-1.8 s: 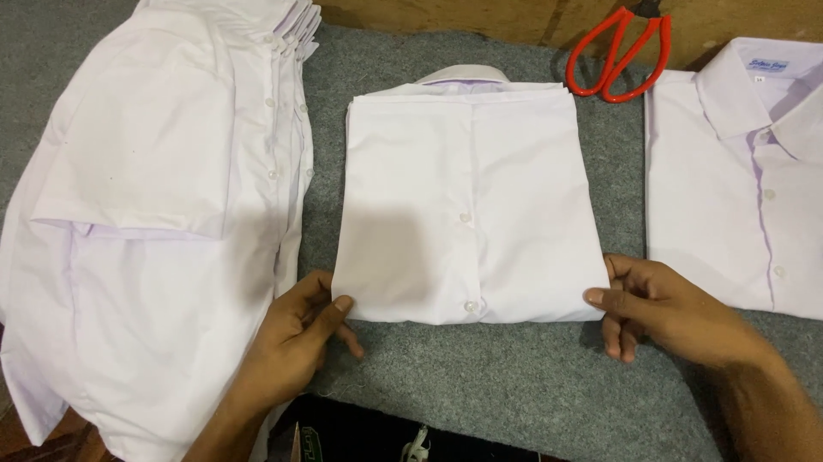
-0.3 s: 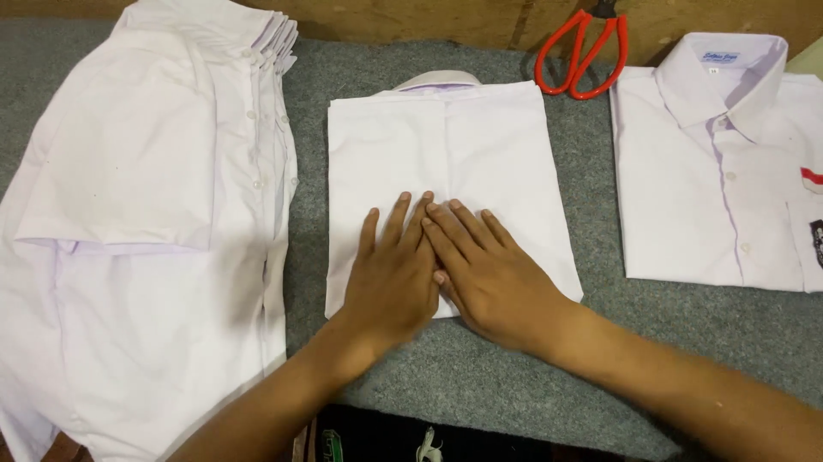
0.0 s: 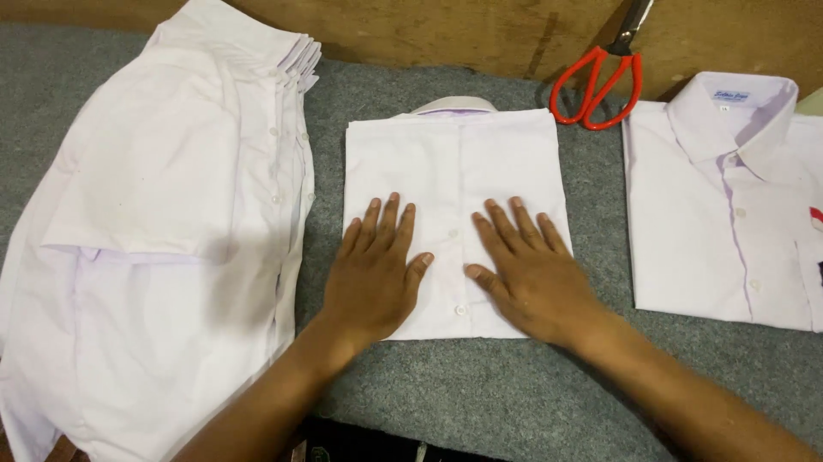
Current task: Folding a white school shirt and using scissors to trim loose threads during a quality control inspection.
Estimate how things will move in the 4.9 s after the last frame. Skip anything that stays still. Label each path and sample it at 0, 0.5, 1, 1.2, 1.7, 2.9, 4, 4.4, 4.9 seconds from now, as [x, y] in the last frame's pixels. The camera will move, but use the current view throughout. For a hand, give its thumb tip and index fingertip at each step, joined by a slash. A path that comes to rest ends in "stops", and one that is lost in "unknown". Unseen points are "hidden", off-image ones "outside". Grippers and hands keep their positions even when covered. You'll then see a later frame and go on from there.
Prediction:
left hand: [428, 254]/[408, 211] [446, 175]/[427, 123] [438, 136]/[423, 104] [439, 138]/[446, 112] [413, 128]/[406, 121] [446, 142]/[424, 114] [438, 276]/[408, 213] [427, 299]/[373, 232] [446, 171]/[419, 128]
right hand: [464, 267]/[475, 220] [441, 176]/[453, 129] [481, 138]/[488, 107] [487, 127]/[491, 115] [504, 111]/[511, 113] [454, 147]/[470, 117] [430, 251]/[426, 195] [434, 198]/[427, 159] [500, 159]/[520, 128]

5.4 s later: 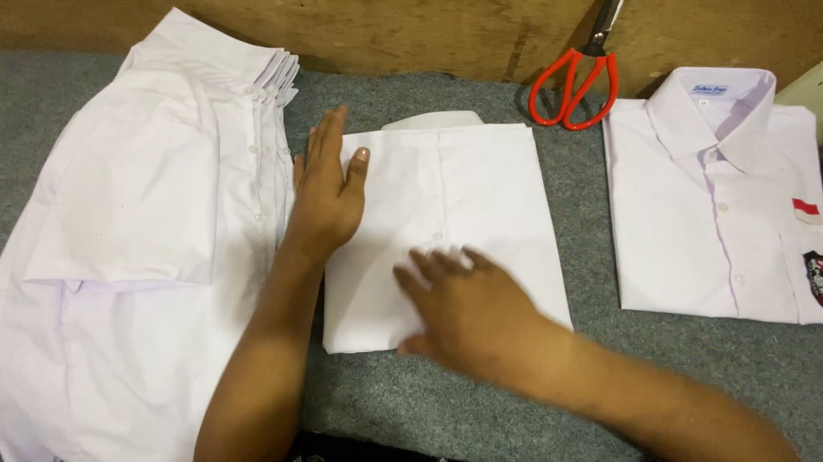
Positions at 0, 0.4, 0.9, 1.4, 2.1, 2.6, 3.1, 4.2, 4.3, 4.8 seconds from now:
folded white school shirt with badge: [440, 234] [442, 235] [444, 233] [560, 235] [484, 283] [477, 282] [482, 286] [465, 279] [468, 284] [465, 277]
left hand: [358, 154]/[344, 110] [298, 124]/[298, 103] [276, 116]/[286, 104] [245, 129]/[377, 125] [386, 169]/[379, 140] [380, 223]/[352, 174] [355, 308]/[351, 309] [412, 408]/[422, 391] [427, 399]/[411, 357] [413, 161]/[405, 126]
right hand: [405, 355]/[398, 267] [399, 330]/[394, 329] [367, 321]/[371, 336] [689, 77]/[685, 46] [631, 285]/[656, 238] [560, 210]/[568, 206] [577, 197]/[587, 195] [560, 321]/[588, 272] [567, 312]/[601, 251] [440, 207]/[429, 183]

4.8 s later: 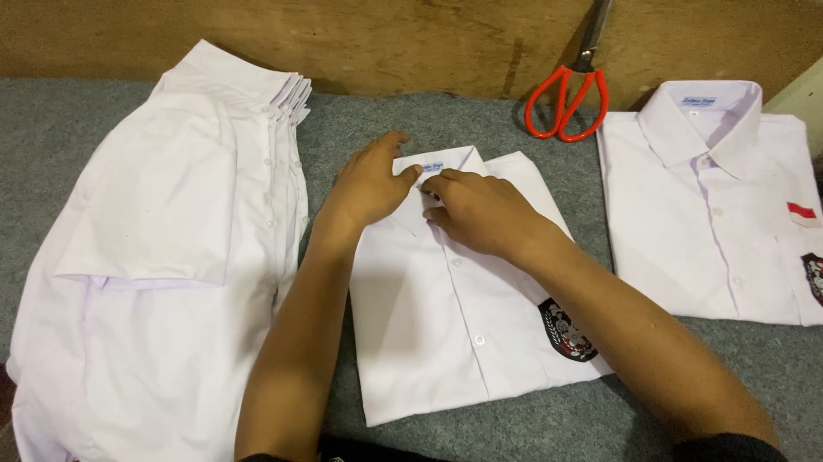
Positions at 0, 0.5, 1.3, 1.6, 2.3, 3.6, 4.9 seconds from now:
left hand: [413, 171]/[406, 139] [420, 167]/[421, 155] [414, 202]/[402, 188] [361, 190]/[363, 188] [362, 195]/[366, 194] [354, 192]/[336, 183] [436, 335]/[397, 270]
right hand: [439, 212]/[429, 191] [437, 227]/[438, 222] [442, 193]/[442, 180] [502, 153]/[496, 145] [515, 153]/[512, 157] [523, 148]/[534, 151] [489, 291]/[480, 242]

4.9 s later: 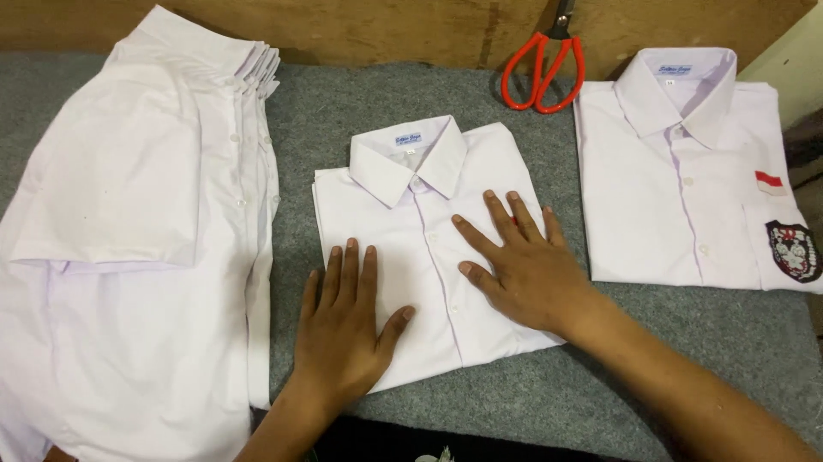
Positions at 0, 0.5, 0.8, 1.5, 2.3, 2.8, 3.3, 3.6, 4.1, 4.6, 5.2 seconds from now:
folded white school shirt with badge: [440, 254] [445, 258] [445, 255] [512, 242] [673, 181] [665, 193] [649, 190] stops
left hand: [409, 310]/[370, 247] [350, 258]/[339, 253] [343, 244]/[305, 226] [406, 229]/[397, 162] [620, 179]/[580, 110] [608, 208]/[604, 148] [682, 177]/[681, 106] [689, 126]/[698, 52] [709, 232]/[725, 159] [715, 269]/[723, 217] [449, 169]/[450, 134]
right hand: [462, 266]/[454, 219] [508, 221]/[527, 208] [503, 218]/[513, 209] [621, 204]/[606, 179] [819, 161]/[811, 167] [808, 174]/[821, 174] [771, 131]/[820, 93] [719, 61]/[738, 24] [810, 97]/outside [762, 132]/[767, 113] [473, 231]/[468, 191]

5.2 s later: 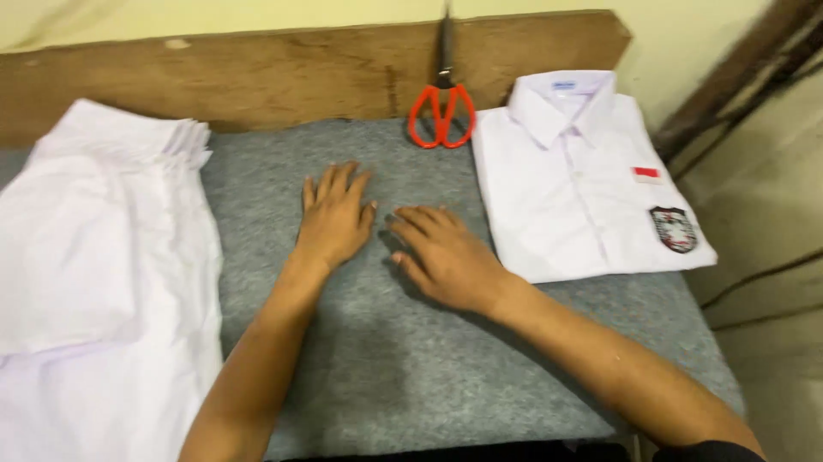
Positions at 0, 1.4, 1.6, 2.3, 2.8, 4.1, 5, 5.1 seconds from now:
unfolded white short-sleeved shirt: [96, 295] [96, 295] [96, 295] [96, 295] [89, 334] [63, 343] [117, 374] [189, 391]
left hand: [373, 206]/[369, 176] [100, 165]/[61, 161] [77, 157]/[58, 161] [87, 176]/[44, 167] [87, 202]/[46, 184] [61, 178]/outside [133, 369]/[125, 302] [116, 451]/[119, 365]
right hand: [396, 259]/[387, 224] [388, 284]/[376, 252] [388, 283]/[376, 253] [182, 183]/[172, 153] [133, 141]/[159, 130] [140, 136]/[145, 129] [349, 358]/[316, 355] [432, 401]/[393, 387]

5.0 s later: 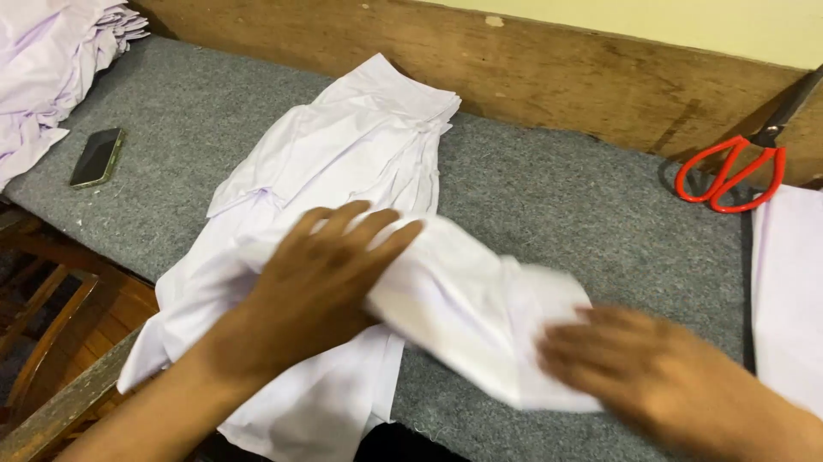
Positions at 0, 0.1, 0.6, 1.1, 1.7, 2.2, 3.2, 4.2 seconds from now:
unfolded white short-sleeved shirt: [379, 289] [404, 332] [516, 351] [685, 380] [594, 343] [590, 351] [589, 331] [620, 346]
left hand: [388, 291]/[419, 230] [332, 350]/[374, 280] unknown
right hand: [586, 390]/[541, 365] outside/[605, 445] unknown

